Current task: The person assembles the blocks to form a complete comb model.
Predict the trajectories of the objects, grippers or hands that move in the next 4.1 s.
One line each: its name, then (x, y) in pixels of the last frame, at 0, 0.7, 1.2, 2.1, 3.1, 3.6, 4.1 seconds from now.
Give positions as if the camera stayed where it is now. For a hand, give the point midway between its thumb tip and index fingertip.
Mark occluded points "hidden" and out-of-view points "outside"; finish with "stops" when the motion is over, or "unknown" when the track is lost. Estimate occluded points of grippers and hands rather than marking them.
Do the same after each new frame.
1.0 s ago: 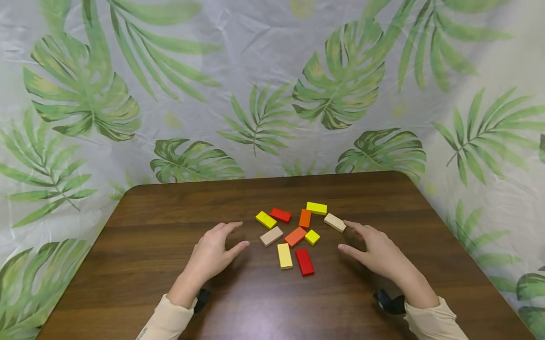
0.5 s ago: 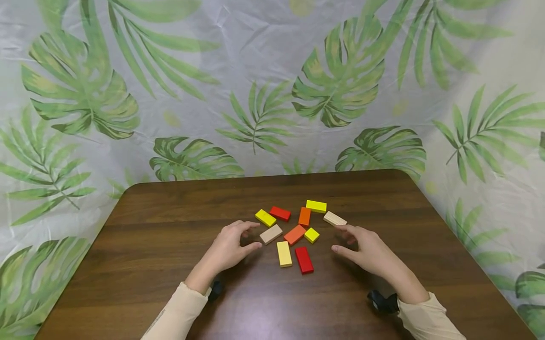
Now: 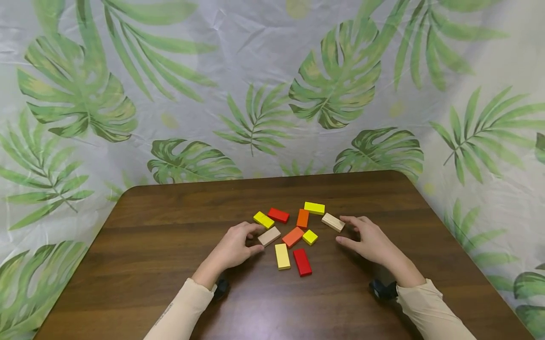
plain beige wooden block: (269, 236) (269, 236) (270, 237) (270, 241) (267, 243) (267, 244) (246, 235)
left hand: (269, 237) (273, 237) (274, 237) (275, 239) (273, 242) (270, 244) (250, 237)

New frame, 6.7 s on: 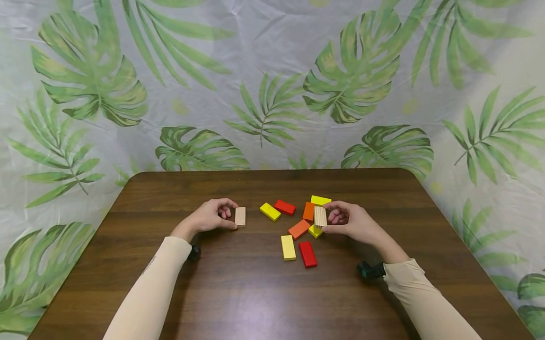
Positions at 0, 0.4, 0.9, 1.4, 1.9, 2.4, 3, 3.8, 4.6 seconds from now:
striped-grain wooden block: (320, 216) (302, 222) (276, 230) (259, 234) (248, 237) (243, 237) stops
right hand: (326, 217) (308, 223) (282, 230) (264, 235) (253, 237) (249, 237) stops

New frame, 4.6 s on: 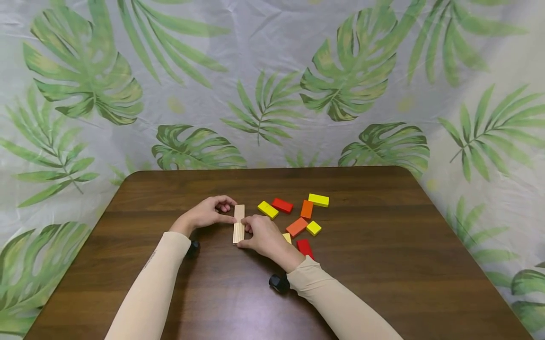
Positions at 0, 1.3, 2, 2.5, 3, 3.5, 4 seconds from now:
right hand: (243, 234) (243, 233) (245, 234) (276, 229) (295, 241) (293, 243) (292, 245)

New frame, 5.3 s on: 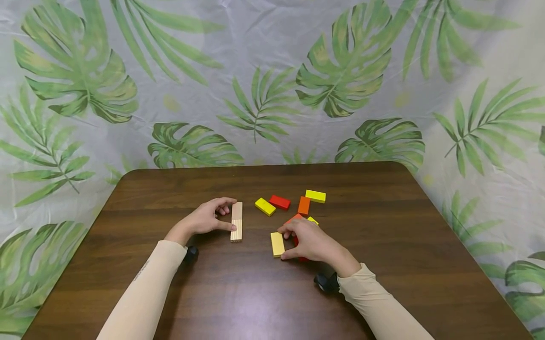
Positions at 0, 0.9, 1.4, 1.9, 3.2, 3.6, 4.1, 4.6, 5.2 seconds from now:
pale yellow rectangular block: (278, 244) (264, 243) (249, 250) (242, 249) (235, 249) stops
right hand: (283, 245) (270, 244) (256, 250) (249, 250) (242, 250) stops

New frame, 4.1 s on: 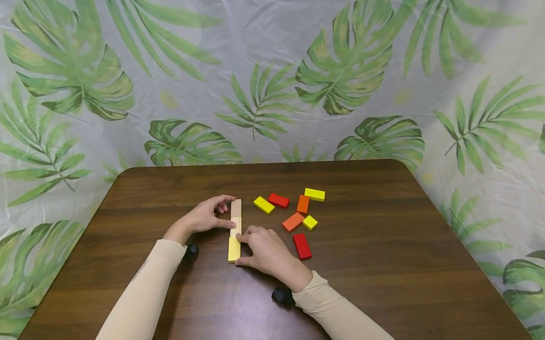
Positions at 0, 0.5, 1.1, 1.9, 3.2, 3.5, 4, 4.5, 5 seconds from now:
left hand: (241, 211) (241, 211) (241, 212) (240, 220) stops
right hand: (240, 248) (240, 249) (240, 248) (241, 249) (242, 246) (242, 246) (245, 246) (274, 220) (306, 207)

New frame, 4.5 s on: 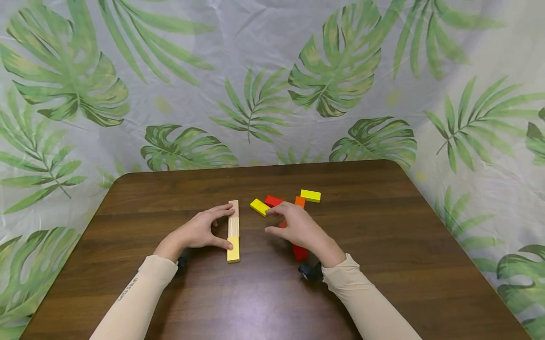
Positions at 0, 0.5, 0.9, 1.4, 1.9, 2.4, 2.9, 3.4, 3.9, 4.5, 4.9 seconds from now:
small yellow square block: (306, 223) (306, 223) (306, 223) (306, 223) (306, 223) (306, 224) (305, 223) (306, 221) (306, 218) (294, 221) (282, 230)
right hand: (270, 222) (302, 208) (310, 212) (310, 218) (310, 221) (311, 223) (310, 223) (313, 221) (311, 220) (300, 223) (289, 233)

